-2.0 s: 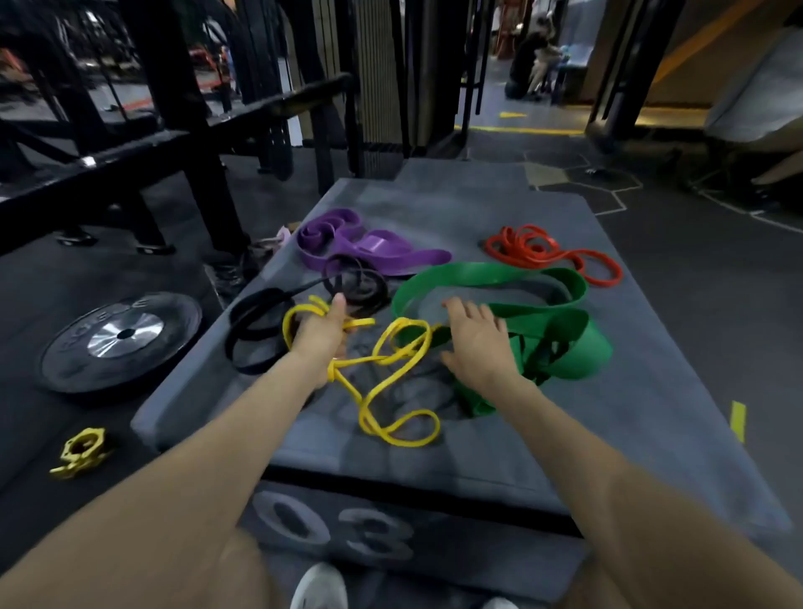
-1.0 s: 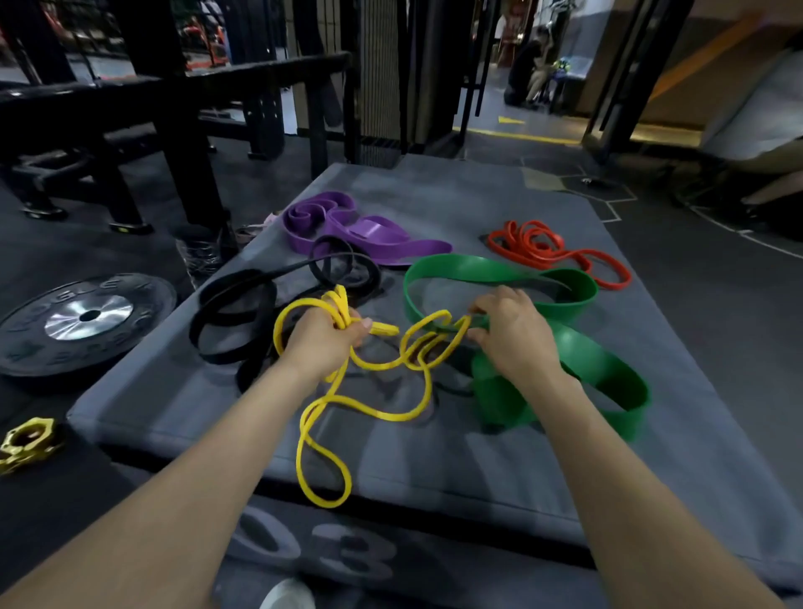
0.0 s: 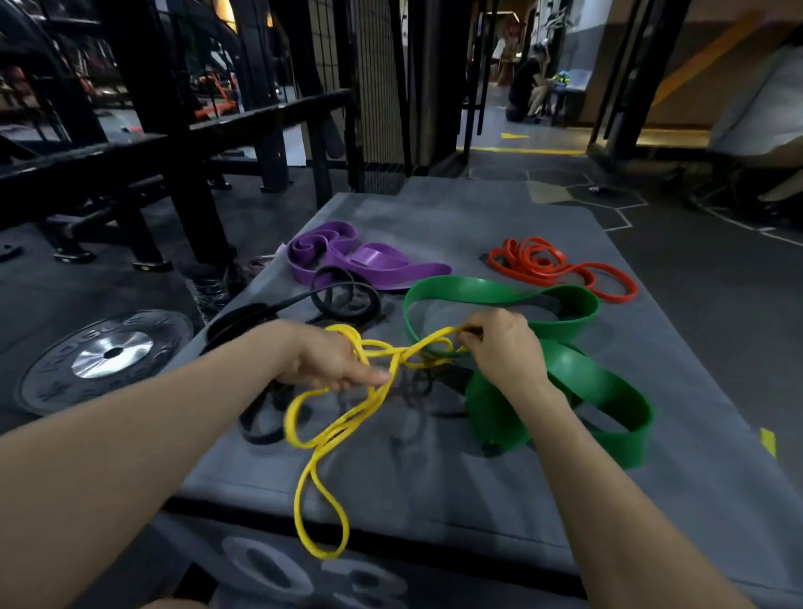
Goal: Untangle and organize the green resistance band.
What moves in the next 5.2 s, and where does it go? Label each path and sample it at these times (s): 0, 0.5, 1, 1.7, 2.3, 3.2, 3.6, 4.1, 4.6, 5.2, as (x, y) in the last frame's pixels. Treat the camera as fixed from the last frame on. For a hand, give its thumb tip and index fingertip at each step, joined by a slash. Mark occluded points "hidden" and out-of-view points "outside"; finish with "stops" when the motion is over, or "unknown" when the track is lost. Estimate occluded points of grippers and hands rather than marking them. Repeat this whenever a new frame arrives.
yellow resistance band: (366, 404) (351, 415) (369, 404) (388, 356) (401, 362) (399, 385) (401, 395) (404, 347) (403, 363) (393, 368)
left hand: (393, 378)/(369, 392) (417, 358)/(397, 359) (403, 338)/(397, 363) (372, 355)/(386, 338) (369, 380)/(399, 369) (408, 321)/(406, 329) (412, 312)/(420, 307) (381, 335)/(383, 339) (382, 370)/(389, 345) (382, 359)/(366, 371)
right hand: (460, 328)/(462, 334) (461, 323)/(462, 336) (402, 375)/(403, 346) (461, 298)/(453, 305) (489, 278)/(486, 291) (486, 292)/(482, 313) (407, 307)/(424, 331) (535, 254)/(523, 284) (414, 359)/(398, 297) (421, 319)/(434, 336)

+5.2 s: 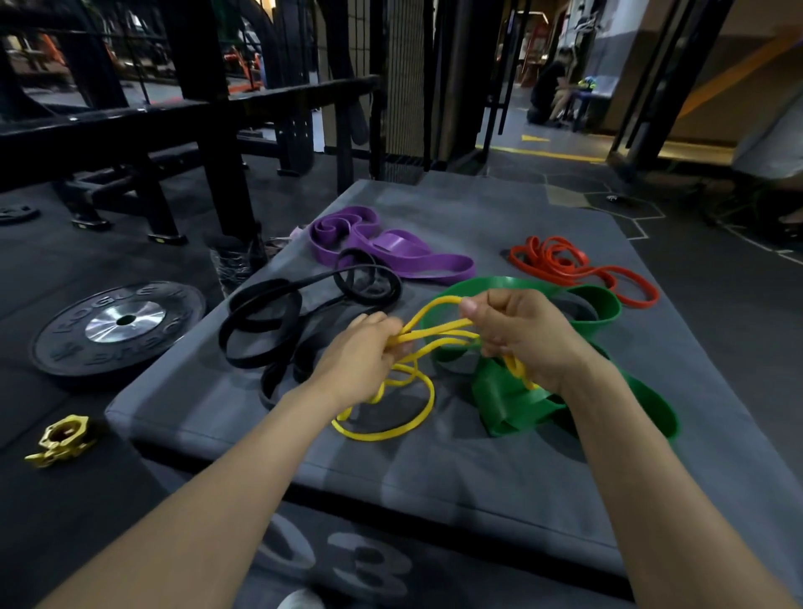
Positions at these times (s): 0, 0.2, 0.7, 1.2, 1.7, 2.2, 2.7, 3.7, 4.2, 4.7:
yellow resistance band: (420, 349) (440, 330) (433, 332) (421, 367) (468, 333) (469, 332) (525, 336) (480, 278) (478, 321) (482, 328)
left hand: (407, 342)/(390, 352) (427, 334)/(417, 341) (417, 317)/(413, 336) (423, 330)/(423, 342) (402, 321)/(387, 337) (385, 310)/(357, 285) (458, 329)/(456, 327) (389, 157)/(387, 162) (413, 243)/(413, 248) (499, 274)/(520, 259)
right hand: (455, 302)/(467, 320) (514, 262)/(511, 282) (474, 329)/(459, 291) (428, 349)/(429, 334) (588, 260)/(582, 261) (555, 302)/(543, 301) (561, 250)/(555, 237) (506, 268)/(516, 284) (518, 292)/(526, 300) (473, 188)/(478, 222)

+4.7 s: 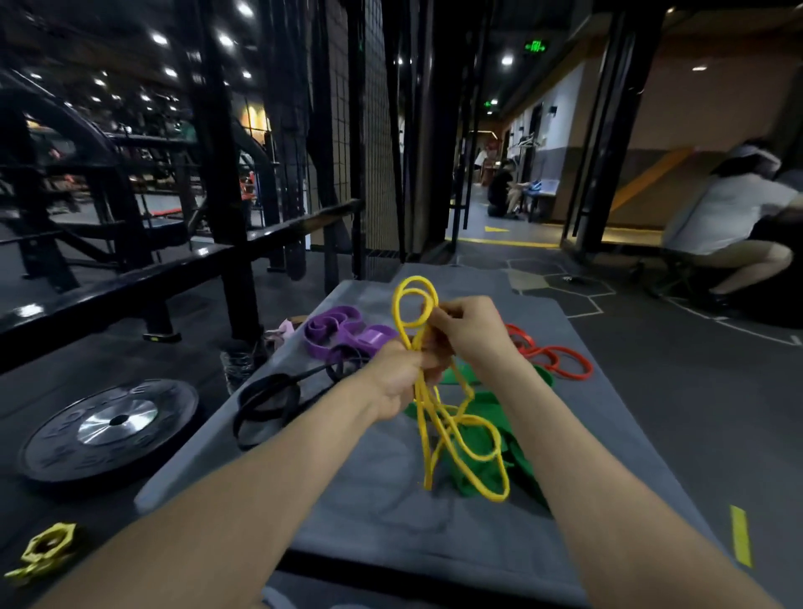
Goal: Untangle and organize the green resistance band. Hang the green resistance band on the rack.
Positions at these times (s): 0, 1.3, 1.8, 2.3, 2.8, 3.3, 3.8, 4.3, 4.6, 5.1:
yellow resistance band: (433, 404) (338, 397) (424, 299) (430, 277) (439, 309) (445, 329) stops
green resistance band: (496, 433) (496, 433) (496, 433) (496, 433) (496, 433) (496, 433) (499, 434) (487, 434) (481, 428) (493, 377)
left hand: (446, 366)/(453, 357) (362, 345)/(343, 350) (448, 239)/(450, 232) (454, 207)/(437, 213) (429, 281)/(434, 275) (424, 327)/(424, 319) (437, 382)/(433, 370) (427, 419)/(437, 401) (441, 388)/(437, 390) (468, 232)/(456, 244)
right hand: (423, 310)/(428, 333) (450, 308)/(442, 319) (451, 261)/(449, 257) (457, 221)/(448, 221) (459, 287)/(452, 284) (465, 335)/(462, 329) (491, 381)/(496, 367) (502, 434)/(503, 407) (499, 389)/(499, 391) (525, 256)/(523, 268)

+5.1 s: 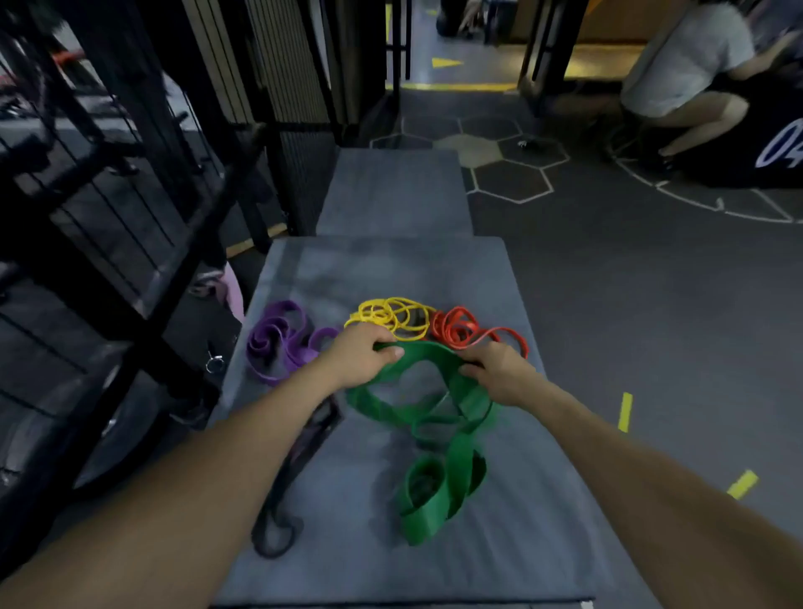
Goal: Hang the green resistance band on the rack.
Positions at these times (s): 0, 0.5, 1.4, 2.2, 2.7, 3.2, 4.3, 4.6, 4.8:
green resistance band: (437, 427) (408, 357) (165, 357) hidden hidden hidden hidden hidden hidden
left hand: (400, 349)/(389, 355) (315, 134)/(304, 127) unknown
right hand: (462, 366)/(460, 364) (439, 171)/(441, 192) unknown

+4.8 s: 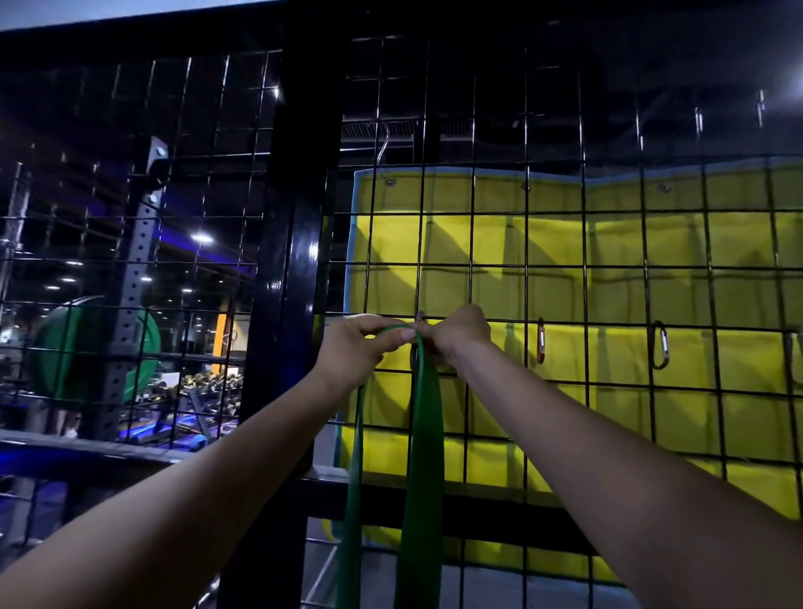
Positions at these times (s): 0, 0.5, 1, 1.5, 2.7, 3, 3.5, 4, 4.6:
green resistance band: (414, 465) (425, 463) (413, 462) (417, 459) (410, 461) (417, 470) (419, 478) (433, 498) (444, 515)
left hand: (410, 330)/(413, 325) (419, 339)/(419, 334) (413, 324)/(417, 320) (416, 320)/(412, 328) (410, 339)/(396, 357) (413, 348)/(405, 360) (412, 356)/(411, 368) (410, 361)/(403, 376) (429, 352)/(412, 337)
right hand: (404, 323)/(433, 329) (408, 329)/(423, 332) (413, 327)/(422, 328) (424, 323)/(424, 328) (410, 330)/(415, 336) (409, 329)/(419, 335) (410, 326)/(416, 331) (418, 366)/(415, 350) (438, 374)/(427, 345)

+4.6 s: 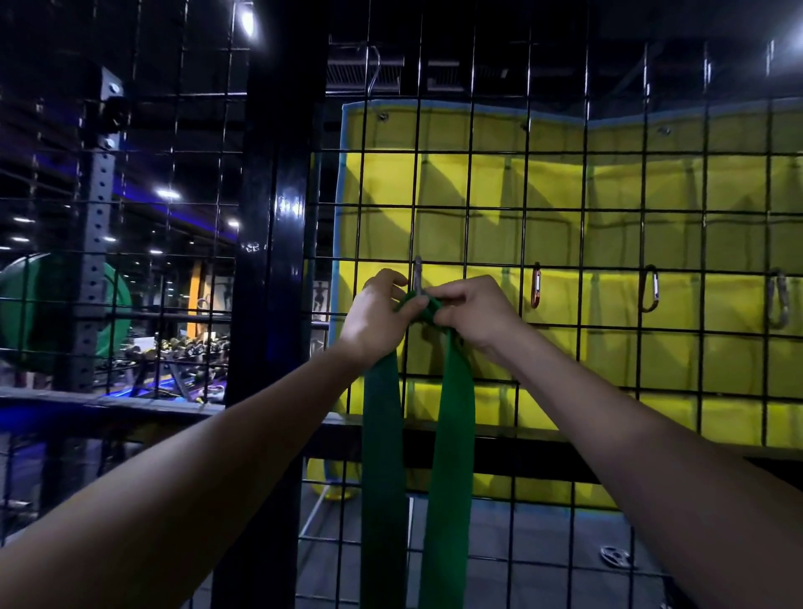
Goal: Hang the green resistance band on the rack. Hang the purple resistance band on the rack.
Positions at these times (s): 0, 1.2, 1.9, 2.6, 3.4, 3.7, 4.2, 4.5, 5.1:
green resistance band: (439, 452) (441, 482) (432, 569) outside outside hidden hidden hidden hidden
left hand: (424, 297)/(406, 283) (396, 357)/(411, 300) (381, 463)/(393, 365) outside outside outside outside unknown
right hand: (433, 319)/(422, 291) (433, 359)/(426, 290) (434, 453)/(440, 363) outside unknown

